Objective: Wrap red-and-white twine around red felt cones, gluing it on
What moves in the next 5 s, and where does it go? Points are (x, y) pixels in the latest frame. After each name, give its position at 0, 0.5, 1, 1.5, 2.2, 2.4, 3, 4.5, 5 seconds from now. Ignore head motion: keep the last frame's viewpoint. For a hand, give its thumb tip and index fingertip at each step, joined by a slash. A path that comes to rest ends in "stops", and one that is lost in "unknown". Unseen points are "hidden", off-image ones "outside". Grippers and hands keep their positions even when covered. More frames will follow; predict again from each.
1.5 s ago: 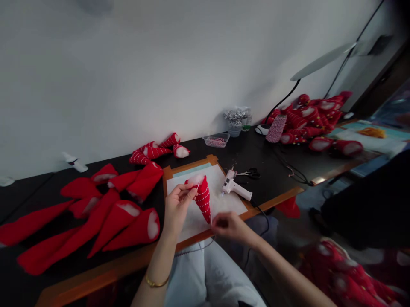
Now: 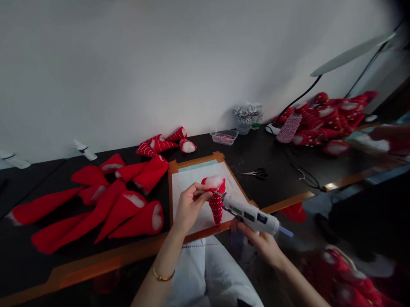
white hot glue gun: (250, 217) (250, 217) (252, 216) (249, 205) (246, 186) (249, 187) (257, 223) (259, 202) (235, 199)
left hand: (213, 192)/(210, 190) (214, 192)/(210, 190) (215, 192)/(211, 190) (212, 190)/(210, 188) (224, 198)/(219, 196) (225, 201)/(219, 197) (218, 196)/(213, 193) (210, 182)/(209, 184) (208, 181)/(208, 185)

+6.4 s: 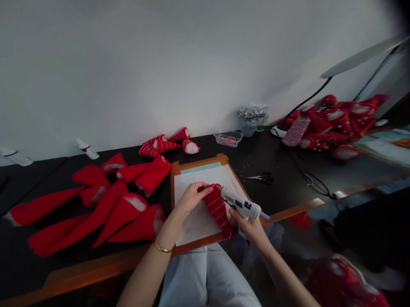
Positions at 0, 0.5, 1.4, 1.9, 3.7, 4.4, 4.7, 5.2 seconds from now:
red felt cone with twine stripes: (218, 208) (217, 210) (219, 207) (222, 198) (216, 215) stops
white hot glue gun: (240, 204) (235, 200) (246, 194) (271, 201) hidden (243, 207) (251, 208) (242, 201)
left hand: (215, 189)/(213, 191) (217, 190)/(213, 192) (212, 190)/(207, 189) (224, 214)/(234, 218) (213, 183)/(214, 187) (214, 183)/(215, 187) (218, 185)/(211, 186) (216, 186)/(209, 187)
right hand: (230, 209)/(234, 218) (224, 204)/(227, 206) (235, 197)/(235, 201) (258, 202)/(253, 207) unknown

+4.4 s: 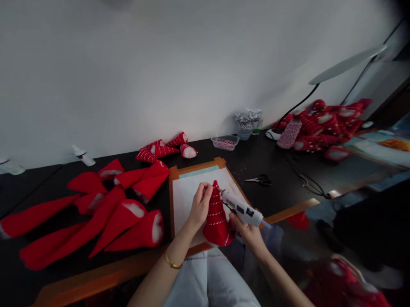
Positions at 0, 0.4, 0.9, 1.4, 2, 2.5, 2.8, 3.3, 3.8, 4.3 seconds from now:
red felt cone with twine stripes: (217, 218) (217, 219) (215, 221) (218, 213) (223, 208) (223, 167) stops
white hot glue gun: (242, 210) (250, 210) (240, 204) (254, 203) (259, 204) (260, 211) (255, 210) (253, 220) (241, 217) (241, 216)
red felt cone: hidden hidden hidden hidden hidden (147, 183) (149, 179) (215, 203) (214, 208) (214, 209)
left hand: (213, 186)/(213, 190) (217, 189)/(210, 189) (215, 189)/(208, 190) (212, 187)/(205, 186) (230, 205)/(226, 197) (180, 181)/(177, 169) (165, 182)/(164, 176) (211, 192)/(209, 186) (215, 197)/(214, 191) (217, 197)/(216, 191)
right hand: (231, 213)/(232, 219) (236, 212)/(235, 223) (231, 209)/(231, 221) (242, 203)/(238, 213) (248, 205)/(242, 208) (246, 211)/(243, 212) (243, 212)/(240, 216) (237, 221)/(233, 224) (226, 220)/(225, 219) (225, 219)/(226, 219)

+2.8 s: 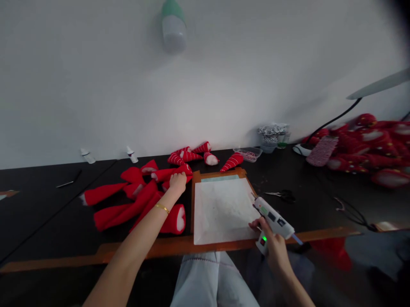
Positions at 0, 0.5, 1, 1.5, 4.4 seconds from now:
white hot glue gun: (273, 219) (269, 225) (257, 222) (257, 221) (262, 207)
red felt cone: (179, 177) (233, 205) (232, 210) (232, 211) (231, 208)
piece of red-and-white twine: (204, 260) (204, 260) (204, 260) (204, 260) (229, 286)
left hand: (190, 182)/(189, 177) (230, 195)/(229, 190) (233, 200)/(233, 196) (235, 201)/(234, 196) (211, 295)/(214, 253)
right hand: (260, 220)/(257, 225) (253, 226)/(249, 229) (242, 224)/(242, 225) (241, 222)/(243, 225) (240, 285)/(239, 300)

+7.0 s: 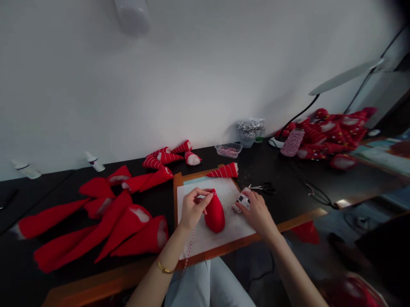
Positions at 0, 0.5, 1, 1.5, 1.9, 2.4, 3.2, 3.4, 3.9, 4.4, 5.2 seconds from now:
white hot glue gun: (243, 200) (255, 201) (251, 219) (249, 217) (249, 217) (255, 223) (251, 221) stops
right hand: (236, 204)/(239, 194) (248, 212)/(246, 208) (241, 226)/(239, 231) (240, 224)/(240, 232) (239, 224)/(240, 232) (241, 228)/(241, 237) (239, 227)/(238, 232) stops

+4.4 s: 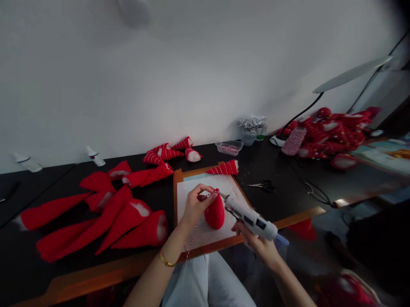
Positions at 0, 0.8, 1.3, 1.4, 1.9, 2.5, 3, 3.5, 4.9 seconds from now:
white hot glue gun: (250, 219) (249, 218) (249, 220) (248, 219) (250, 215) (243, 209) stops
red felt cone: (215, 211) (214, 211) (214, 211) (214, 211) (214, 211) (224, 234) (219, 264) (202, 251) (218, 195)
piece of red-and-white twine: (193, 237) (193, 238) (193, 238) (193, 238) (193, 238) (194, 250) (204, 252) (216, 255) hidden
left hand: (216, 194)/(212, 194) (216, 194)/(212, 196) (215, 194)/(212, 195) (215, 194)/(211, 196) (214, 193)/(209, 197) (218, 197)/(213, 204) (220, 261)/(216, 241) (202, 257)/(208, 241) (195, 211)/(189, 193)
right hand: (238, 223)/(237, 230) (237, 223)/(236, 230) (238, 224)/(236, 233) (238, 223)/(236, 233) (240, 219)/(238, 223) (224, 219)/(218, 204) (226, 236)/(213, 215) (220, 254)/(211, 241) (207, 221)/(212, 221)

